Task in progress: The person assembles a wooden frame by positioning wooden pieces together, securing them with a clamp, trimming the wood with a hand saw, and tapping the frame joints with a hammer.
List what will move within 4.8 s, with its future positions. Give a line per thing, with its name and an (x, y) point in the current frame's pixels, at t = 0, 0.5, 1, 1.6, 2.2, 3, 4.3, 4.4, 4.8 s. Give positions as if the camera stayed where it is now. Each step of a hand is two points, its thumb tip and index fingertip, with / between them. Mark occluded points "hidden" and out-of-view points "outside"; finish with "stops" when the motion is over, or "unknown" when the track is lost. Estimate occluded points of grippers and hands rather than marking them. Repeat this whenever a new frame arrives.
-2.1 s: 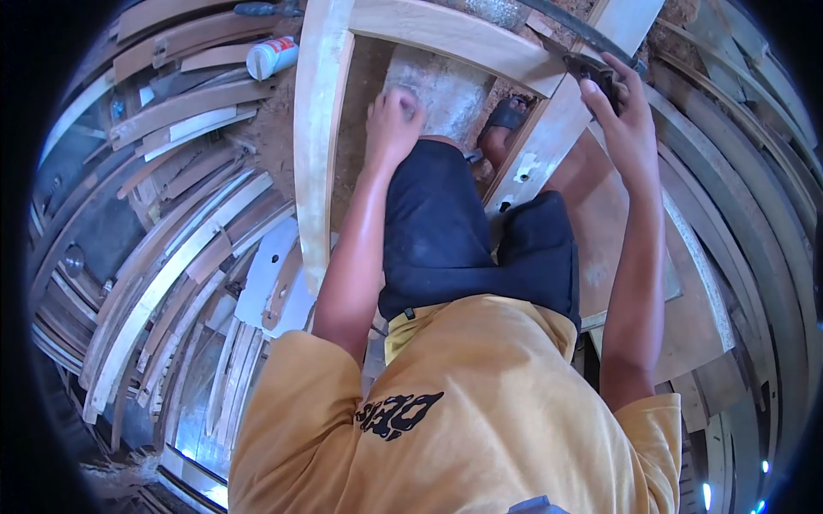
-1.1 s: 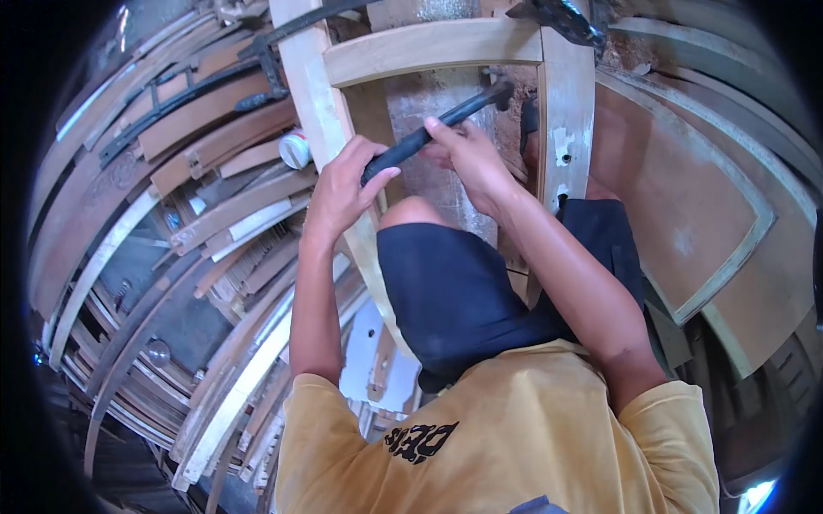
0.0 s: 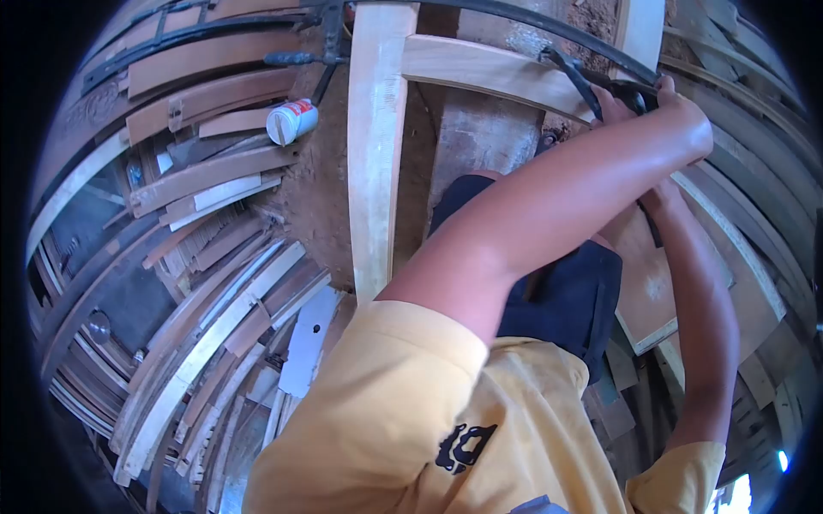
claw hammer with dark handle: (594, 103) (597, 75) (571, 69) (588, 237) (542, 169) (524, 170) stops
left hand: (682, 156)/(683, 139) (680, 148)/(677, 125) (666, 158)/(657, 125) (680, 151)/(671, 144) (674, 152)/(662, 140) (527, 43)/(512, 36) (519, 48)/(502, 31) (519, 48)/(503, 31) (521, 49)/(508, 34)
right hand: (596, 120)/(593, 86) (620, 83)/(614, 74) (584, 97)/(574, 62) (595, 264)/(603, 238) (570, 234)/(574, 205) (623, 83)/(631, 77) (627, 109)/(634, 99) (630, 120)/(638, 114) (626, 82)/(640, 81)

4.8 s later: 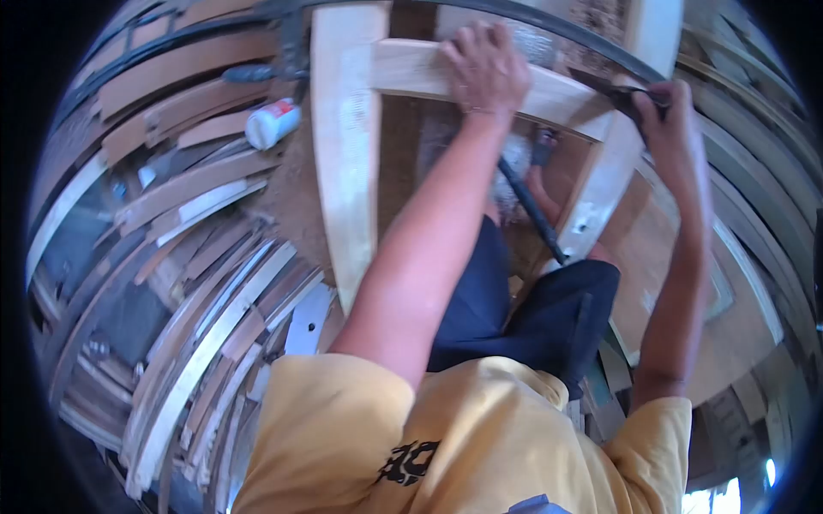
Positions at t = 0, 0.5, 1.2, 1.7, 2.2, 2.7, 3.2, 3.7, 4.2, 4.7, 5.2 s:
hand saw: (617, 93) (616, 90) (617, 91) (616, 86) (622, 88) (628, 106) (622, 86) (621, 84) (636, 103) (631, 121) (699, 178)
long metal bar clamp: (495, 6) outside outside (441, 6) (441, 6) (444, 6) (442, 4) (447, 4) (450, 8) (442, 8) (453, 5)
left hand: (514, 50)/(498, 33) (214, 78)/(237, 68) (225, 75)/(238, 60) (229, 61)/(243, 66) (231, 60)/(244, 66) (230, 61)/(241, 69) (232, 59)/(243, 69) (235, 57)/(246, 65) (235, 60)/(245, 67) (275, 55)/(241, 81) (277, 55)/(246, 80)
right hand: (640, 100)/(655, 96) (643, 95)/(648, 89) (647, 102)/(646, 84) (636, 76)/(634, 60) (644, 93)/(644, 75) (658, 129)/(659, 107) (637, 87)/(644, 74) (634, 78)/(638, 65) (665, 130)/(665, 118) (665, 187)/(655, 177) (737, 292)/(735, 266)

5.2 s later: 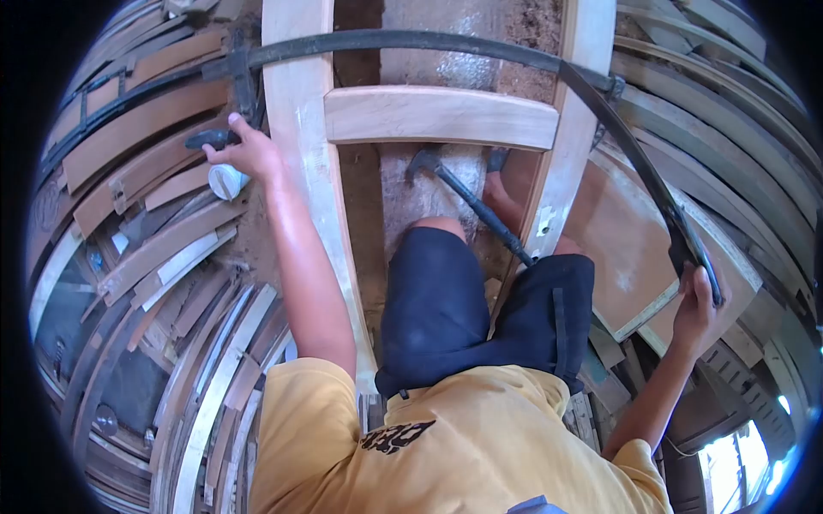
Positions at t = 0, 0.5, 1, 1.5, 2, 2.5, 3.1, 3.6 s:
hand saw: (646, 173) (518, 144) outside hidden hidden hidden outside outside
long metal bar clamp: (392, 39) (385, 36) (373, 43) (381, 42) (389, 37) (393, 35) (390, 42) (390, 42)
left hand: (232, 117)/(206, 145) (190, 125)/(199, 133) (188, 139)/(199, 133) (179, 126)/(192, 134) (181, 128)/(190, 131) (180, 127)/(201, 118) (425, 192)/(405, 163) (324, 248)/(291, 239)
right hand: (698, 268)/(693, 243) (547, 244)/(563, 209) (473, 47)/(493, 18) (574, 143)/(567, 149) (560, 151)/(570, 152) (556, 144)/(570, 149) (548, 215)/(584, 204) (508, 272)/(535, 247)

